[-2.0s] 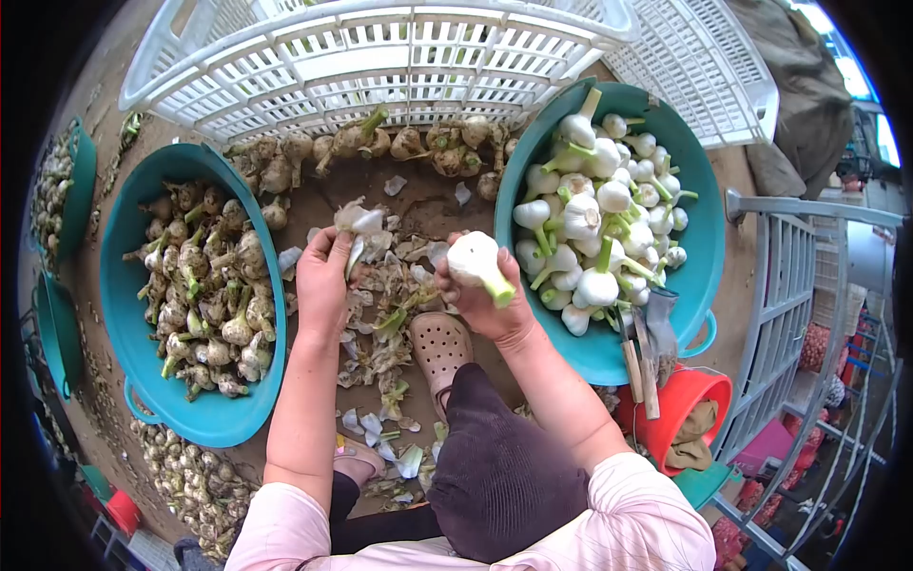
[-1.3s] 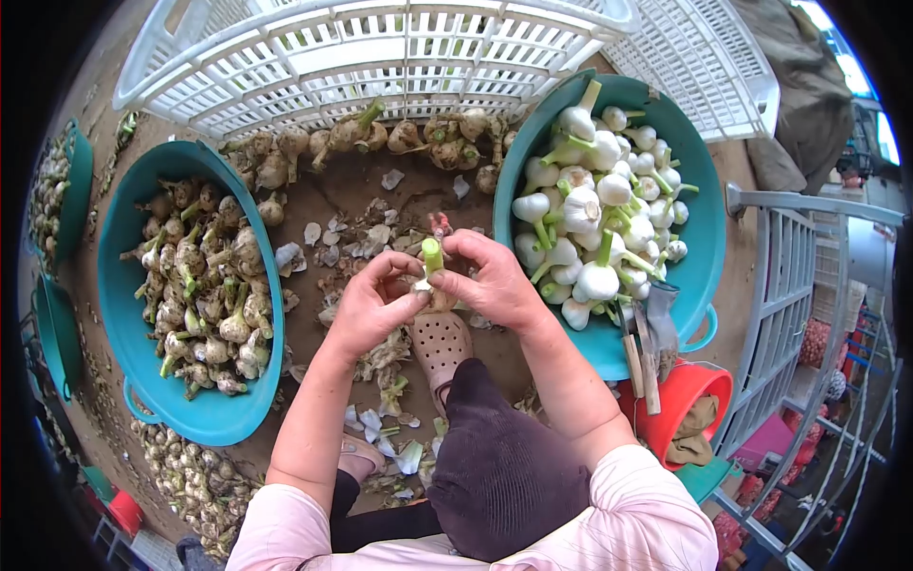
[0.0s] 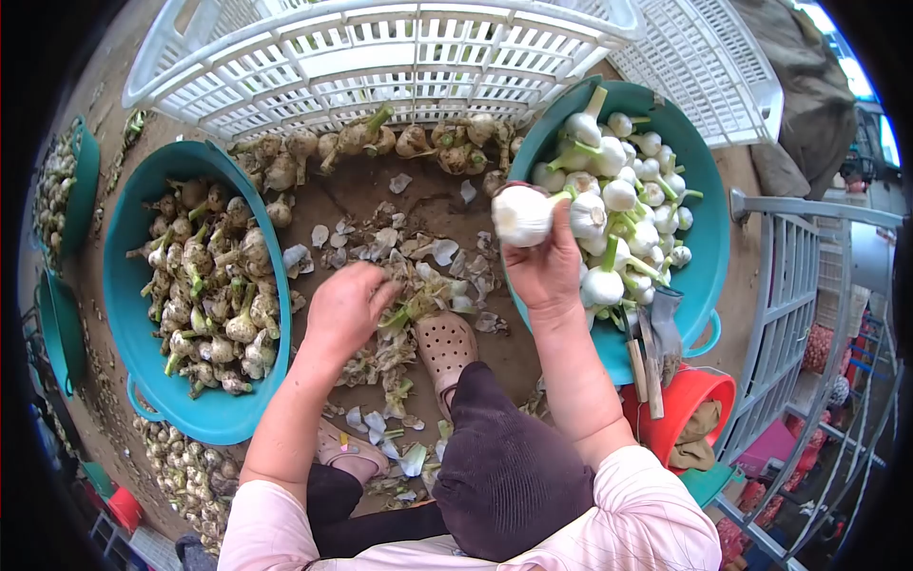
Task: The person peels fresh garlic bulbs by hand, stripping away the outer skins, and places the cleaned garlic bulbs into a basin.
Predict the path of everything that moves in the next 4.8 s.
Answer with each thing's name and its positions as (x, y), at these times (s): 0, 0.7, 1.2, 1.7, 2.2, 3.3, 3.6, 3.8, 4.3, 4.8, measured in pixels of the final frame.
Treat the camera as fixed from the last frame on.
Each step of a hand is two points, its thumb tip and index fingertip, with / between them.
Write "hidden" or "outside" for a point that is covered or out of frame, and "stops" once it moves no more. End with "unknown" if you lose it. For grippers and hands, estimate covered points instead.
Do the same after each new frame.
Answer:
garlic bulb: (355, 137) (429, 208) (463, 274) (448, 267) (425, 258) (440, 243) (481, 220) hidden hidden hidden
garlic bulb: hidden (347, 169) (347, 169) (347, 169) (347, 169) (347, 169) (347, 169) (347, 169) (448, 242) (424, 282)
small red peeling knife: hidden (494, 210) (476, 227) (457, 243) (439, 260) hidden hidden (523, 161) hidden hidden
left hand: (393, 287)/(382, 282) (406, 187)/(421, 189) (418, 246)/(452, 239) (421, 251)/(425, 237) (399, 230)/(416, 229) (391, 313)/(394, 304) (346, 305)/(346, 290) (354, 190)/(335, 162) (450, 264)/(436, 208) (438, 308)/(416, 271)
right hand: (570, 191)/(535, 189) (467, 215)/(462, 200) (522, 215)/(508, 203) (469, 249)/(433, 251) (437, 282)/(428, 255) (464, 222)/(467, 234) (515, 203)/(481, 206) (574, 194)/(540, 175) (477, 201)/(462, 198) (459, 238)/(446, 238)

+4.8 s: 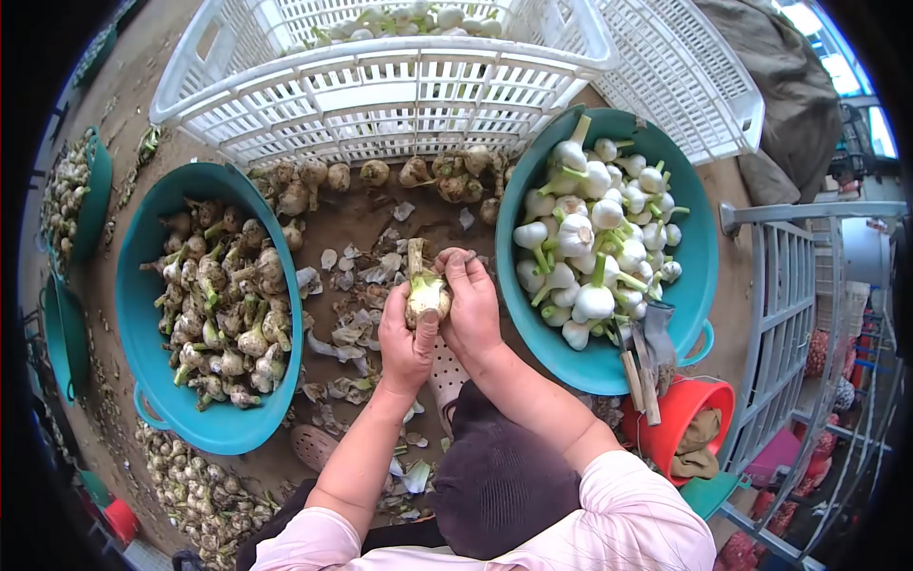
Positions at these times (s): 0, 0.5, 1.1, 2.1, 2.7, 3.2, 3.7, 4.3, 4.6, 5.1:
garlic bulb: (427, 297) (425, 276) (401, 273) (420, 264) (471, 245) hidden hidden hidden hidden hidden
garlic bulb: (374, 173) (374, 173) (374, 173) (374, 173) (374, 173) (381, 170) (428, 271) (430, 287) (430, 280) (412, 272)
small red peeling knife: hidden hidden (437, 269) (458, 227) (451, 222) (446, 218) hidden hidden hidden (437, 266)
left hand: (439, 313)/(420, 284) (404, 267)/(369, 222) (379, 260)/(393, 263) (410, 278)/(404, 265) (379, 356)/(369, 350) (385, 171)/(383, 158) (409, 237)/(429, 238) (422, 262)/(413, 242) (408, 273)/(414, 261) (392, 260)/(403, 259)
right hand: (457, 255)/(446, 255) (447, 257)/(420, 260) (423, 294)/(405, 268) (428, 258)/(428, 248) (506, 216)/(479, 225) (445, 228)/(428, 229) (433, 261)/(427, 259) (451, 255)/(417, 272) (416, 283)/(425, 269) (426, 297)/(415, 267)

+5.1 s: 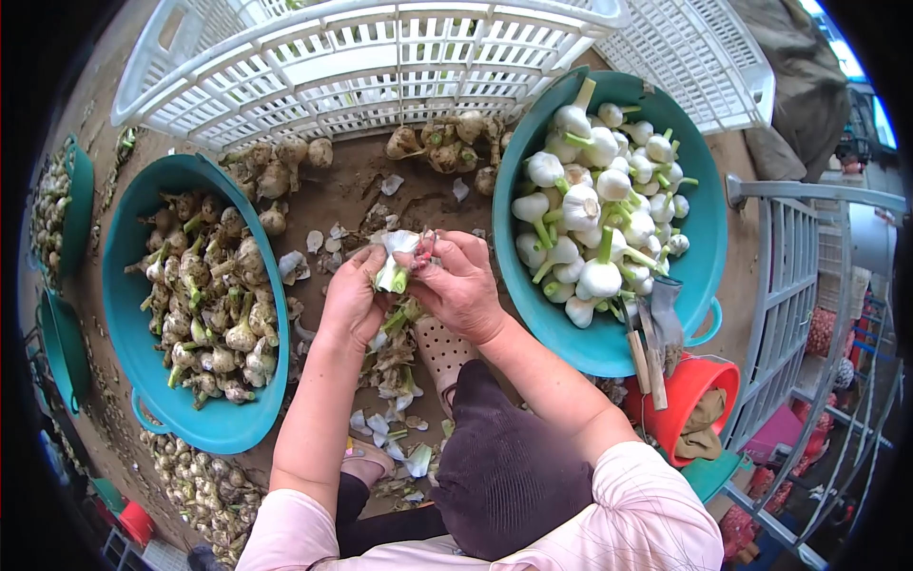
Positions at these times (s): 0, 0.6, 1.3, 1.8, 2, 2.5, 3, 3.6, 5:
garlic bulb: (401, 256) (422, 222) (473, 210) hidden hidden hidden hidden hidden hidden
garlic bulb: (404, 143) (404, 143) (404, 143) (397, 174) (432, 228) (424, 254) (422, 255) (456, 228) (491, 213)
small red peeling knife: (427, 250) hidden hidden (459, 182) (471, 199) (460, 211) (449, 224) hidden hidden
left hand: (377, 244)/(390, 241) (392, 275)/(386, 261) (322, 263)/(320, 246) (400, 174)/(405, 152) (417, 221)/(420, 211) (415, 270)/(393, 225) (387, 268)/(395, 255) (444, 287)/(453, 286) (369, 350)/(377, 343)
right hand: (416, 284)/(402, 254) (452, 208)/(449, 210) (510, 180)/(492, 189) (446, 194)/(437, 190) (453, 198)/(444, 198) (468, 231)/(431, 230) (411, 278)/(425, 237) (481, 209)/(437, 216) (523, 189)/(516, 193)

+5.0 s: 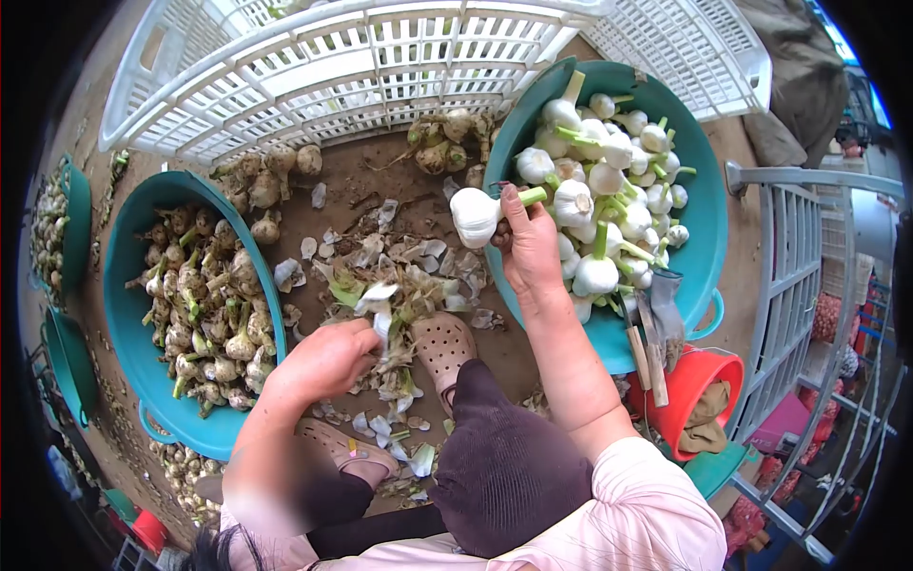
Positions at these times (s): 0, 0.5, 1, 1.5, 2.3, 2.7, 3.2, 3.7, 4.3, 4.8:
garlic bulb: (431, 158) (429, 152) (424, 237) (404, 266) (363, 290) (414, 244) (391, 252) (385, 261) (389, 259) (413, 247)
small red peeling knife: hidden (456, 197) (469, 208) (447, 236) (409, 288) (424, 257) (443, 220) hidden hidden hidden
left hand: (361, 358)/(369, 350) (422, 164)/(429, 144) (407, 239)/(418, 212) (399, 278)/(383, 237) (338, 286)/(351, 277) (390, 371)/(394, 364) (384, 277)/(377, 261) (369, 275)/(357, 265) (365, 280)/(365, 254) (367, 309)/(370, 293)
right hand: (508, 189)/(502, 194) (506, 201)/(469, 205) (442, 210)/(436, 205) (445, 232)/(411, 232) (393, 307)/(363, 291) (439, 223)/(429, 218) (404, 248)/(417, 240) (396, 243)/(403, 241) (399, 234)/(422, 240) (427, 215)/(432, 237)

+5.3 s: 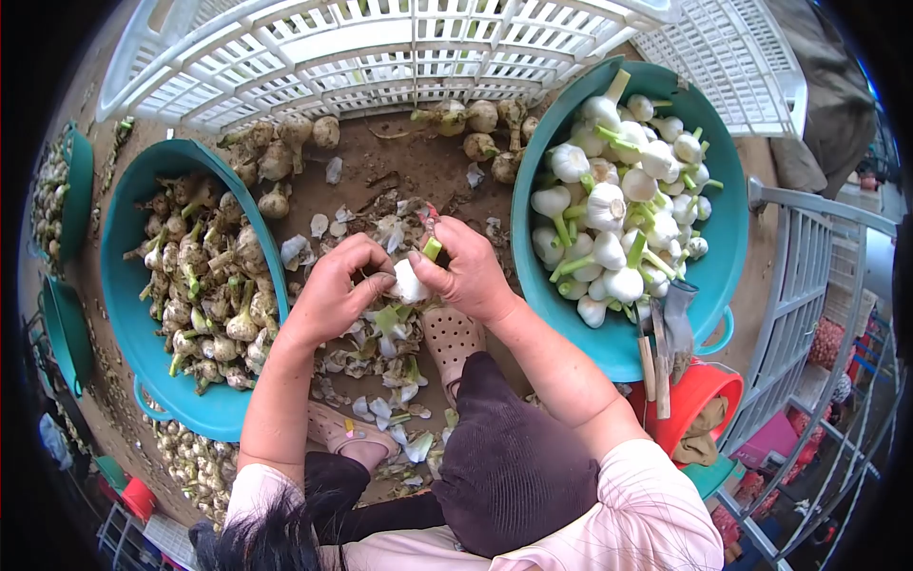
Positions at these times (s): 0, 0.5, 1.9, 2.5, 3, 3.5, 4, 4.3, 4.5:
garlic bulb: (411, 278) (406, 223) (402, 225) (393, 228) (399, 231) (412, 216) (406, 219) (414, 219) (464, 236)
small red peeling knife: (431, 218) (464, 213) (440, 222) (437, 230) (439, 236) (454, 222) (434, 220) (437, 215) (439, 211)
left hand: (388, 282)/(383, 271) (387, 247)/(370, 217) (389, 246)/(376, 224) (373, 247)/(385, 210) (362, 208)/(379, 220) (399, 244)/(382, 207) (388, 231)/(380, 218) (387, 225)/(380, 211) (365, 215)/(367, 206)
right hand: (410, 260)/(432, 248) (436, 223)/(435, 229) (416, 252)/(426, 251) (415, 256)/(423, 261) (420, 259)/(421, 253) (435, 236)/(434, 245) (418, 251)/(427, 244) (422, 250)/(430, 244) (507, 270)/(476, 252)

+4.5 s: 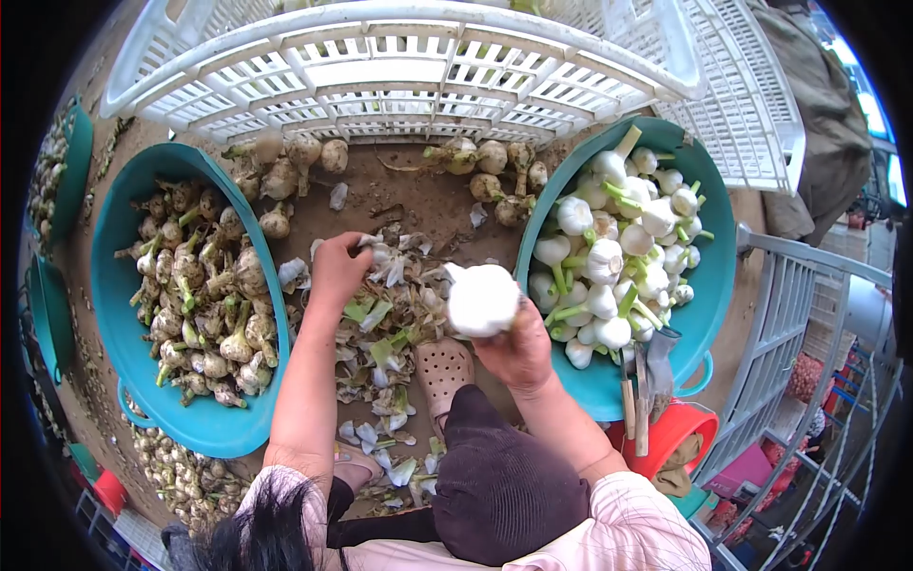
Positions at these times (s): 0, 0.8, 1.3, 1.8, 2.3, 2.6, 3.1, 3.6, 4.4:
garlic bulb: (458, 156) (432, 276) (365, 531) outside outside outside outside outside outside
left hand: (372, 251)/(373, 241) (408, 239)/(423, 236) outside unknown
right hand: (521, 336)/(492, 315) (444, 258)/(436, 256) outside outside outside outside outside outside outside

